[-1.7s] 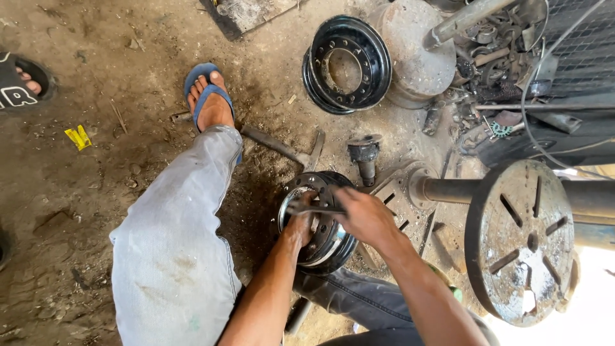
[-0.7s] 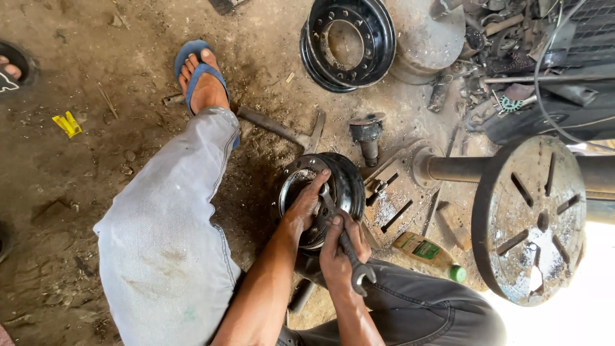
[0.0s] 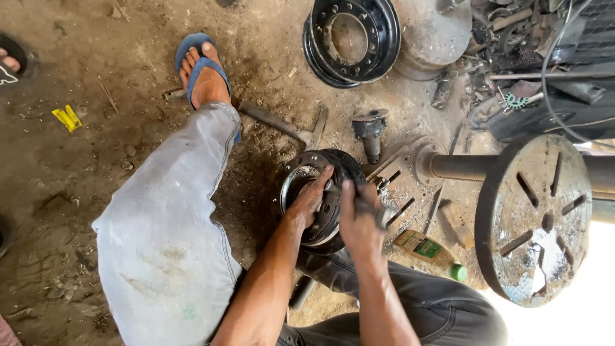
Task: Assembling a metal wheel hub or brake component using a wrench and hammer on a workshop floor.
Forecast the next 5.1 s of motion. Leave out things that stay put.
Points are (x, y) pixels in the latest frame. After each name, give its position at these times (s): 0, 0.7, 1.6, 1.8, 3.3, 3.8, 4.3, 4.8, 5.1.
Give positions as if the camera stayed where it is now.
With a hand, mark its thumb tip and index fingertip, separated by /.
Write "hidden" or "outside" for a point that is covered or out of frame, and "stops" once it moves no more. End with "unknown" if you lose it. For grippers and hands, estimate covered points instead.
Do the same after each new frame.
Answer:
combination wrench: (365, 204) (304, 145) (321, 145) (333, 135) (325, 248) (318, 245) (323, 242) (330, 138) (304, 164)
left hand: (332, 164)/(334, 183) (329, 163)/(337, 183) (346, 198)/(337, 193) (351, 200)/(343, 195) (321, 170)/(322, 165) (320, 163)/(330, 168) (339, 163)/(346, 184) (311, 161)/(316, 164) (297, 164)/(316, 167)
right hand: (344, 185)/(345, 194) (297, 156)/(309, 156) (312, 128)/(309, 136) (323, 108)/(313, 123) (318, 244)/(324, 247) (309, 245)/(320, 237) (313, 245)/(314, 236) (322, 136)/(328, 146) (301, 160)/(308, 159)

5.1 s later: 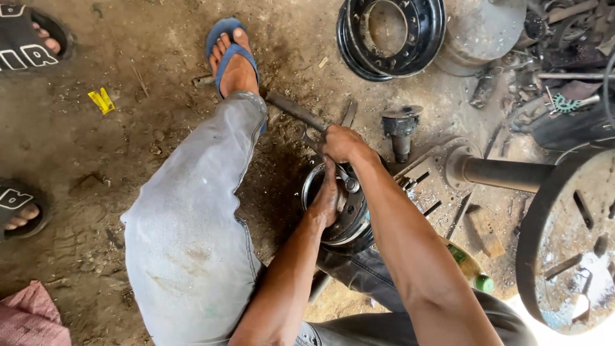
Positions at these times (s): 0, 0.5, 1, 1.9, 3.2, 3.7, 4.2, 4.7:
combination wrench: (329, 159) (317, 145) (360, 159) (352, 190) (343, 190) (342, 189) (341, 186) (333, 187)
left hand: (322, 159)/(340, 162) (355, 179)/(361, 182) (336, 191)/(343, 188) (352, 184)/(359, 179) (345, 162)/(362, 171) (348, 155)/(366, 162) (351, 152)/(368, 158) (337, 160)/(355, 166)
right hand: (326, 155)/(333, 154) (306, 155)/(306, 152) (358, 198)/(369, 191) (361, 209)/(362, 198) (361, 212)/(354, 199) (359, 205)/(353, 199) (354, 203)/(351, 193) (351, 209)/(339, 185)

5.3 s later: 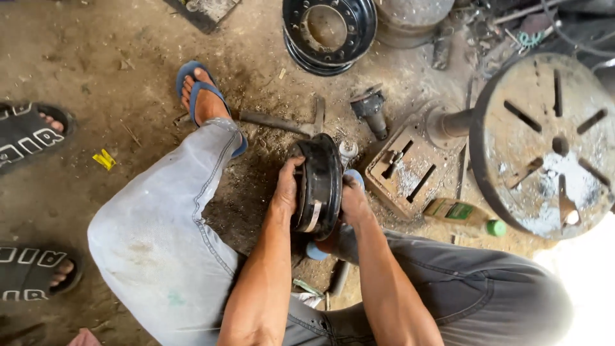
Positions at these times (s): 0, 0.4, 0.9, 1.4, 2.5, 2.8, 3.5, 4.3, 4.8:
combination wrench: (346, 173) (328, 173) (310, 184) (313, 187) (290, 193) (297, 201) (385, 189) (373, 187) (412, 184)
black wheel rim with bolt holes: (320, 187) (304, 187) (287, 189) (286, 187) (279, 189) (281, 190) (314, 139) (307, 146) (307, 146)
flat steel ring with bolt holes: (299, 185) (287, 186) hidden hidden hidden hidden (297, 130) (317, 138) (316, 140)
left hand: (306, 151)/(312, 159) (309, 162)/(313, 168) (313, 161)/(316, 167) (303, 163)/(307, 166) (273, 163)/(271, 176) (284, 162)/(278, 175) (347, 127)/(337, 130) (346, 131)/(340, 139) (383, 160)/(371, 158)
right hand: (336, 180)/(330, 185) (315, 182)/(314, 184) (306, 177)/(300, 170) (297, 187)/(297, 177) (291, 202)/(291, 202) (297, 201)/(296, 202) (380, 173)/(377, 181) (366, 163)/(370, 164) (400, 176)/(399, 172)

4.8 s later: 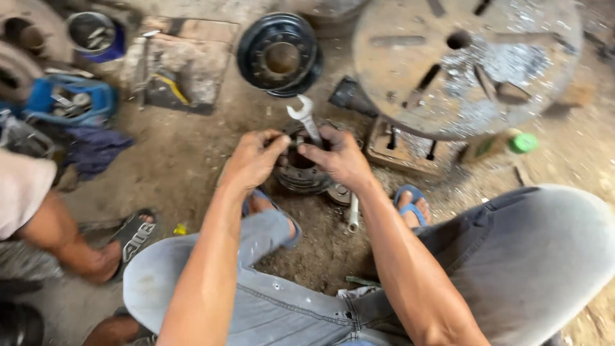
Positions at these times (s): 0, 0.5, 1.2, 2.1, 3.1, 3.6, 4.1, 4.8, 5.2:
combination wrench: (322, 149) (341, 150) (340, 148) (339, 164) (389, 134) (405, 157) (431, 196) (435, 193) (437, 189)
small bolt with nut: (293, 144) (325, 138) (319, 135) (324, 144) (375, 125) (378, 119) stops
left hand: (291, 143)/(292, 145) (319, 145)/(323, 142) (315, 138)/(319, 139) (322, 154)/(320, 155) (309, 149)/(300, 149) (335, 172)/(321, 160) (336, 173)/(321, 169) (330, 175)/(318, 171) (328, 171)/(316, 173)
right hand: (302, 148)/(307, 145) (330, 133)/(329, 155) (319, 140)/(325, 140) (327, 150)/(329, 164) (378, 136)/(386, 141) (407, 185)/(413, 186) (410, 201)/(405, 199) (415, 201)/(404, 194) (414, 198)/(404, 189)

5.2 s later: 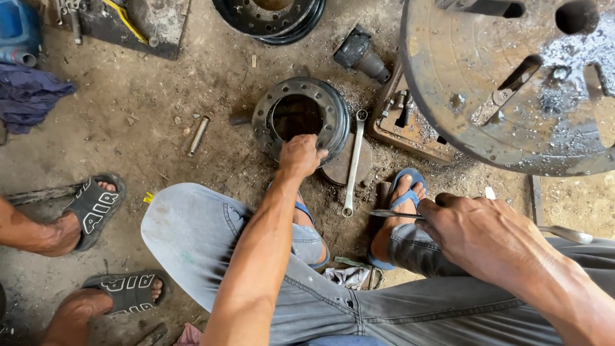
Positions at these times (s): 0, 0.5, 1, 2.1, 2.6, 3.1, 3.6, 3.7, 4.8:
combination wrench: (480, 223) (487, 223) (486, 222) (483, 223) (481, 223) (479, 225) (478, 225) (478, 225) (491, 253)
flat steel ring with bolt holes: (295, 119) (288, 117) (290, 119) (295, 118) (287, 116) (282, 118) (295, 116) stops
left hand: (328, 153)/(313, 154) (322, 145)/(307, 133) (323, 149)/(308, 135) (328, 149)/(314, 137) (325, 141)/(307, 134) (322, 140)/(302, 135) (330, 144)/(315, 132) (331, 144)/(316, 132) (332, 155)/(317, 135)
right hand: (448, 228)/(436, 213) (452, 227)/(437, 207) (450, 229)/(439, 214) (451, 230)/(438, 212) (451, 228)/(436, 215) (452, 233)/(437, 220) (451, 232)/(433, 217) (450, 234)/(435, 221) (455, 258)/(472, 254)

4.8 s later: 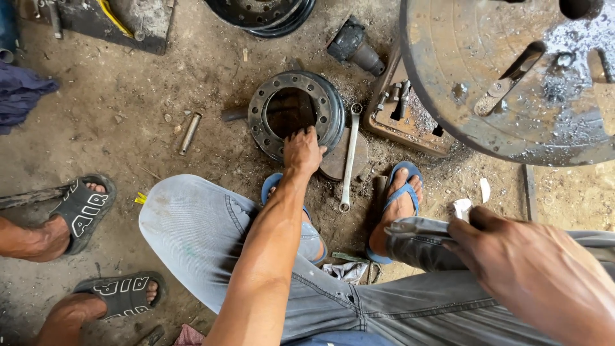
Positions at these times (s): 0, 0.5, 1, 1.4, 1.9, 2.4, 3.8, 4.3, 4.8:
combination wrench: (490, 245) hidden hidden hidden (511, 322) hidden hidden hidden hidden
flat steel ring with bolt holes: (290, 114) (279, 115) (279, 116) (280, 113) (275, 111) (279, 111) (269, 108) (266, 95) (260, 85)
left hand: (327, 149)/(311, 130) (314, 150)/(303, 135) (314, 147)/(301, 133) (316, 147)/(306, 136) (304, 140)/(292, 127) (307, 134)/(297, 124) (309, 124)/(290, 120) (297, 78)/(282, 113) (268, 66)/(274, 91)

